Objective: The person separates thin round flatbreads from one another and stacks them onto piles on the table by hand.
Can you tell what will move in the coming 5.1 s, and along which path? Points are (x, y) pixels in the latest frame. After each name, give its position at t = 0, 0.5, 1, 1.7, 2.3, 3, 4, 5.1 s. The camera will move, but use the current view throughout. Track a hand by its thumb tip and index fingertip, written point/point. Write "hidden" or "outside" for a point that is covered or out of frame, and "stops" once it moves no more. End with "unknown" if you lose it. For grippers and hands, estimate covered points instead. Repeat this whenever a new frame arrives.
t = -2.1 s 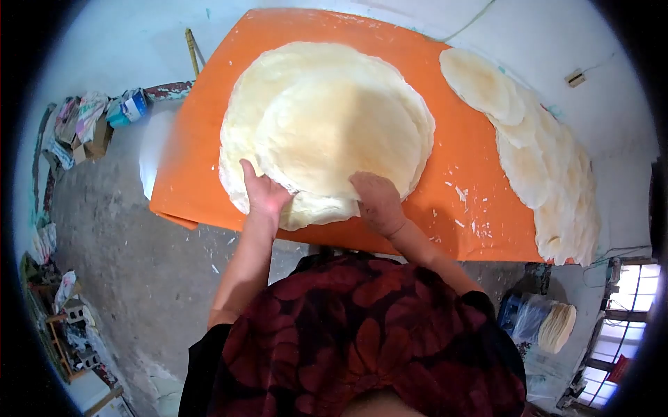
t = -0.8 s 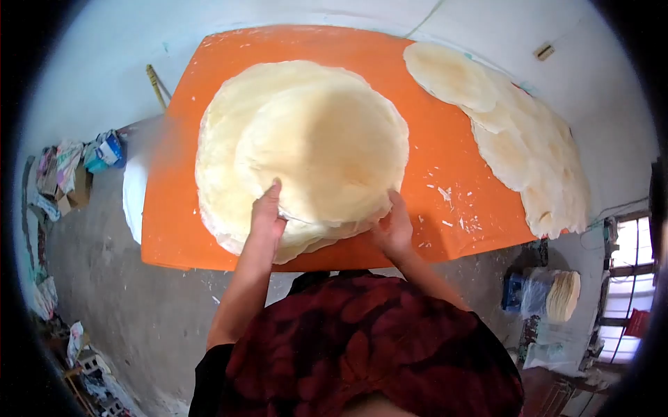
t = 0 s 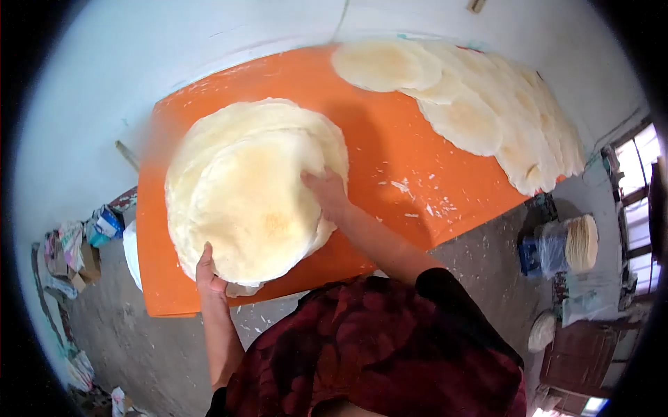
stack of thin round flatbreads: (259, 206) (445, 177) (452, 184) (459, 181) (456, 183) (454, 183) (419, 197) (293, 206)
left hand: (210, 241)/(220, 234) (372, 188)/(370, 187) (379, 199)/(375, 203) (380, 201)/(373, 203) (379, 196)/(372, 198) (376, 197)/(370, 199) (330, 247)/(330, 248) (208, 276)/(212, 272)
right hand: (307, 174)/(308, 168) (475, 190)/(470, 189) (470, 212)/(463, 213) (472, 195)/(475, 197) (466, 196)/(476, 185) (423, 248)/(424, 226) (400, 244)/(401, 224) (190, 163)/(196, 161)

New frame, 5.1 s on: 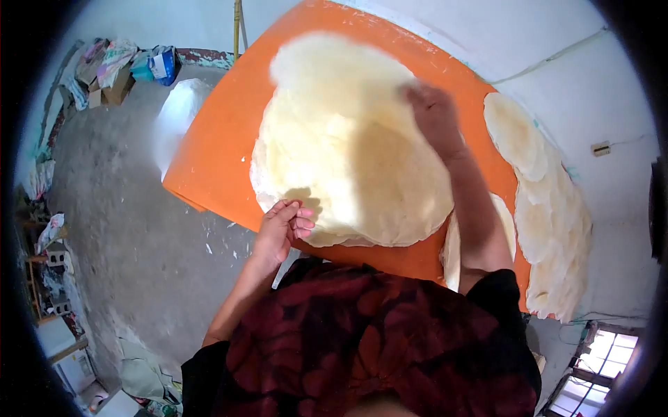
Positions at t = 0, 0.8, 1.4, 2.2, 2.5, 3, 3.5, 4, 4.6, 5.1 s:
bunch of thin round flatbreads: (342, 83) (419, 56) (388, 160) (404, 147) (446, 52) (405, 91) (358, 88) (358, 87) (362, 89) (417, 91)
left hand: (295, 204)/(301, 202) (341, 198)/(334, 199) (335, 202)/(337, 201) (340, 173)/(355, 187) (323, 159)/(333, 161) (315, 134)/(313, 132) (308, 117)/(307, 117) (299, 110)/(298, 109) (302, 103)/(305, 103) (352, 165)/(351, 165)
right hand: (403, 101)/(403, 102) (487, 66)/(481, 62) (405, 228)/(398, 213) (433, 176)/(435, 176) (492, 90)/(488, 83) (431, 112)/(434, 110) (344, 123)/(342, 114) (346, 120)/(343, 114) (346, 128)/(350, 114) (420, 127)/(419, 123)

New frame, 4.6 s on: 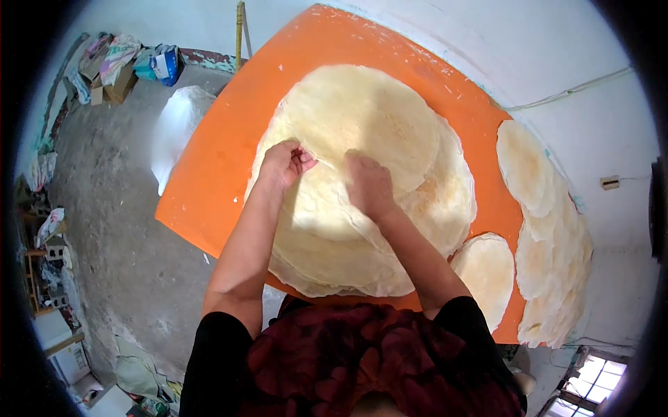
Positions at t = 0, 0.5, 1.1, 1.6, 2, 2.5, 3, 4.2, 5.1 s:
bunch of thin round flatbreads: (367, 130) (431, 148) (411, 183) (414, 177) (443, 115) (403, 161) (406, 164) (358, 163) (351, 161)
left hand: (299, 143)/(302, 144) (351, 220)/(349, 218) (359, 235)/(358, 232) (371, 230)/(371, 226) (341, 214)/(340, 210) (348, 203)/(344, 201) (356, 202)/(356, 203) (293, 213)/(292, 214) (281, 206)/(290, 207)
right hand: (346, 176)/(352, 160) (428, 191)/(428, 187) (406, 244)/(403, 229) (395, 238)/(401, 224) (469, 164)/(470, 163) (391, 204)/(388, 199) (390, 215)/(391, 204) (346, 211)/(340, 205) (335, 204)/(338, 199)

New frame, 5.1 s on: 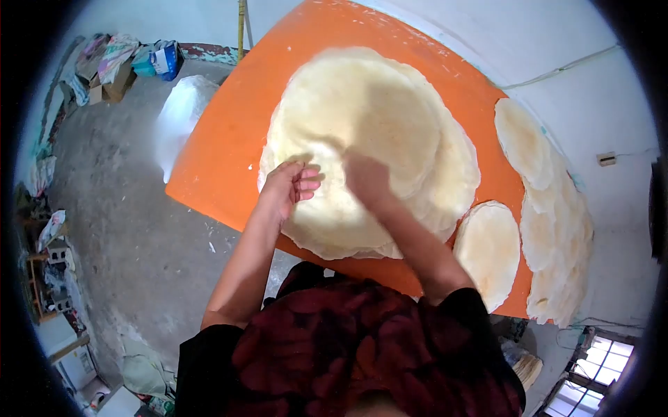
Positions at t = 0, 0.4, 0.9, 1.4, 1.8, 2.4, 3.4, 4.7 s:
bunch of thin round flatbreads: (363, 123) (374, 86) (401, 66) (359, 164) (358, 163) (360, 160) (378, 119) (448, 85)
left hand: (299, 165)/(307, 166) (290, 212)/(287, 212) (297, 211)/(294, 216) (304, 217)/(300, 217) (320, 231)/(315, 216) (335, 232)/(329, 207) (326, 218)/(328, 223) (358, 159)/(349, 160)
right hand: (349, 164)/(352, 160) (409, 136)/(407, 134) (459, 86)/(457, 86) (361, 221)/(357, 215) (353, 218)/(351, 214) (352, 221)/(350, 208) (426, 114)/(427, 110) (499, 77)/(498, 73)

